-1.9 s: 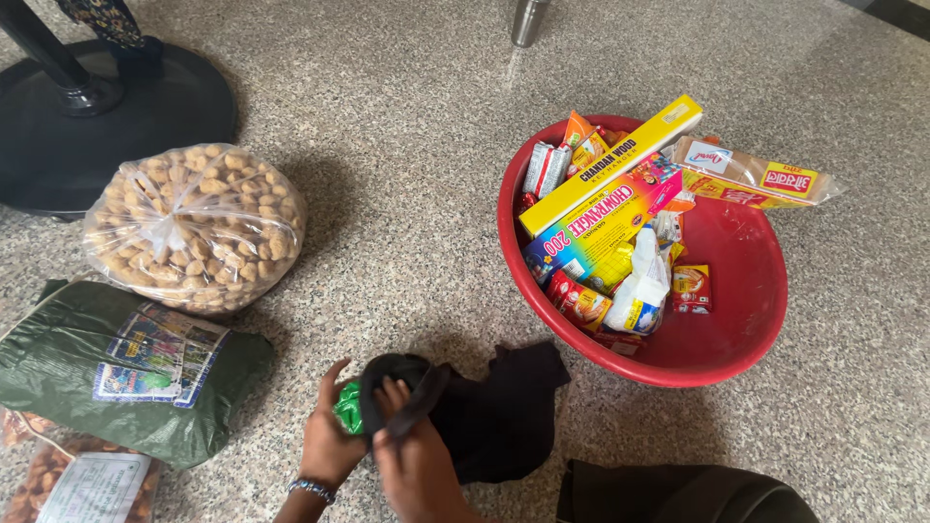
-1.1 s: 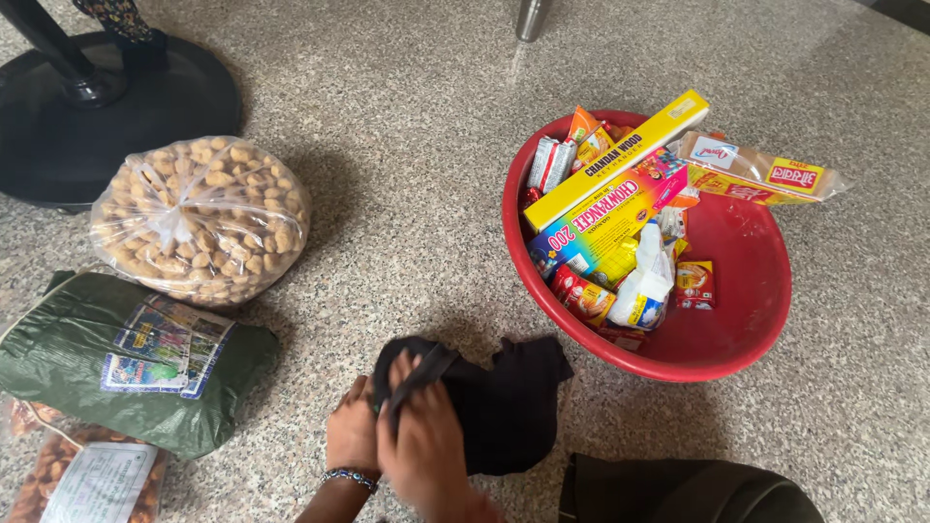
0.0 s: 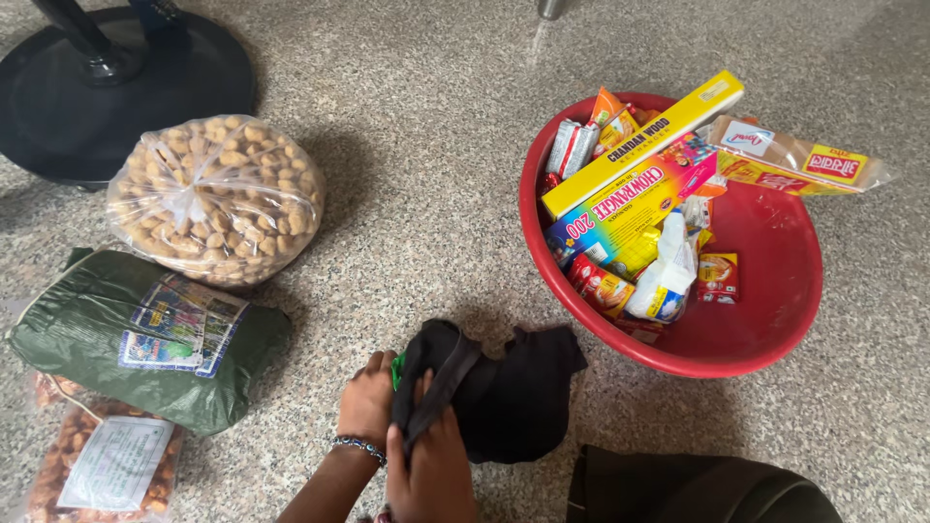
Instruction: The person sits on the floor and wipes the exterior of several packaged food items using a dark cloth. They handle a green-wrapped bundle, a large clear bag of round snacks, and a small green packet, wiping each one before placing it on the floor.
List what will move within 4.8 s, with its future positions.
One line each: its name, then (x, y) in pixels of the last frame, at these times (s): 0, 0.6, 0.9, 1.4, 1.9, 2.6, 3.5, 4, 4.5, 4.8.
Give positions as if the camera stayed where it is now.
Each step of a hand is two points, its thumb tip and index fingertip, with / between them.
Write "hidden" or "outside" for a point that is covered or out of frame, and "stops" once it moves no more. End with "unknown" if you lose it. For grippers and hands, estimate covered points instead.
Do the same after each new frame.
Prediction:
small green packet: (403, 375) (397, 371) (401, 370) (399, 374) (406, 380) (416, 388) (400, 411) (380, 385) (384, 375) (376, 374)
black cloth: (494, 389) (494, 387) (497, 378) (494, 386) (491, 389) (510, 380) (498, 378) (482, 389) stops
left hand: (398, 385)/(392, 357) (400, 379)/(393, 351) (400, 394)/(389, 352) (392, 390)/(392, 353) (400, 381)/(394, 358) (386, 381)/(406, 346) (408, 459)/(382, 351) (403, 425)/(371, 350) (391, 414)/(364, 342) (405, 419)/(371, 351)
right hand: (395, 429)/(419, 384) (391, 407)/(416, 364) (407, 339)/(434, 310) (393, 409)/(417, 366) (387, 410)/(414, 367) (560, 353)/(539, 340) (397, 361)/(414, 329) (381, 421)/(390, 377) (374, 433)/(394, 380) (372, 395)/(390, 351)

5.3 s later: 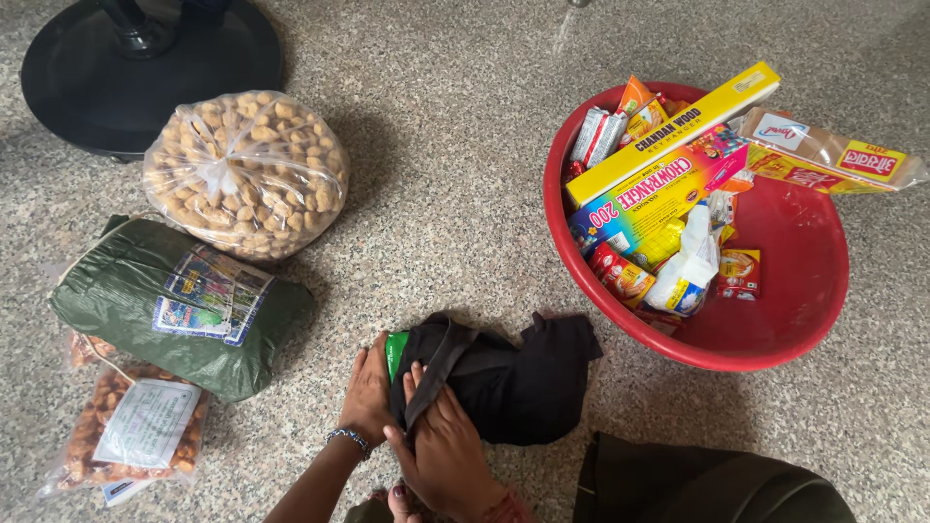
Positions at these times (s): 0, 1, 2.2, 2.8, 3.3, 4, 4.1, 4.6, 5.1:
small green packet: (403, 359) (391, 359) (396, 367) (388, 366) (387, 359) (385, 365) (387, 370) (391, 358) (392, 351)
left hand: (406, 406)/(381, 331) (412, 401)/(381, 333) (399, 405)/(372, 334) (403, 403)/(372, 335) (405, 398)/(380, 336) (407, 403)/(375, 340) (408, 410)/(377, 341) (399, 393)/(387, 342) (391, 389)/(369, 331)
right hand: (391, 431)/(413, 378) (385, 372)/(408, 328) (384, 443)/(412, 389) (383, 403)/(410, 355) (380, 364)/(408, 325) (379, 379)/(404, 339) (381, 371)/(409, 331) (384, 413)/(407, 365) (380, 407)/(405, 360)

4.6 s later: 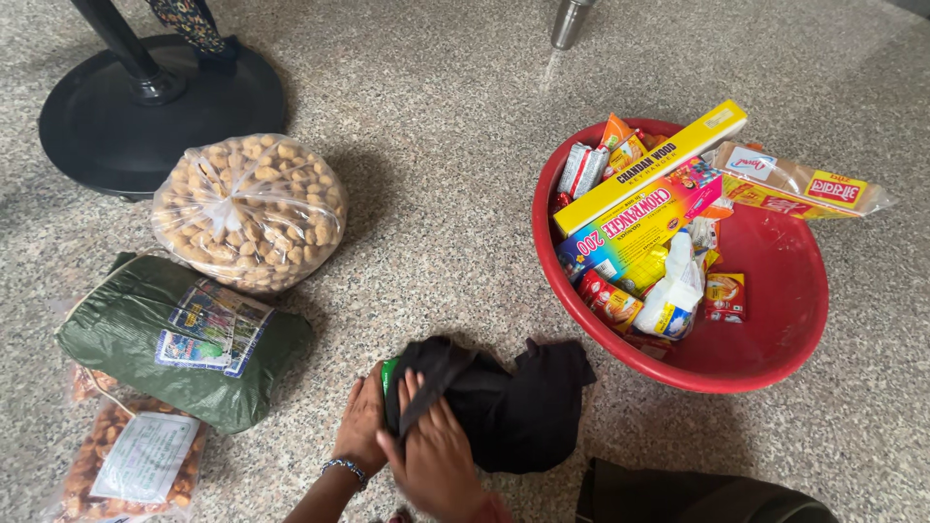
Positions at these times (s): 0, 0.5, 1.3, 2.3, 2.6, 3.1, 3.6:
small green packet: (394, 381) (395, 374) (396, 375) (394, 380) (414, 385) (425, 384) (428, 397)
black cloth: (497, 402) (495, 401) (495, 400) (504, 394) (517, 396) stops
left hand: (402, 416)/(390, 364) (394, 412)/(373, 353) (392, 415)/(372, 354) (407, 421)/(370, 353) (420, 420)/(387, 348) (441, 401)/(412, 335) (427, 398)/(425, 380)
right hand: (387, 435)/(409, 387) (383, 429)/(408, 382) (386, 452)/(410, 400) (392, 382)/(413, 347) (456, 346)/(455, 342) (487, 339)/(454, 322) (417, 401)/(443, 360)

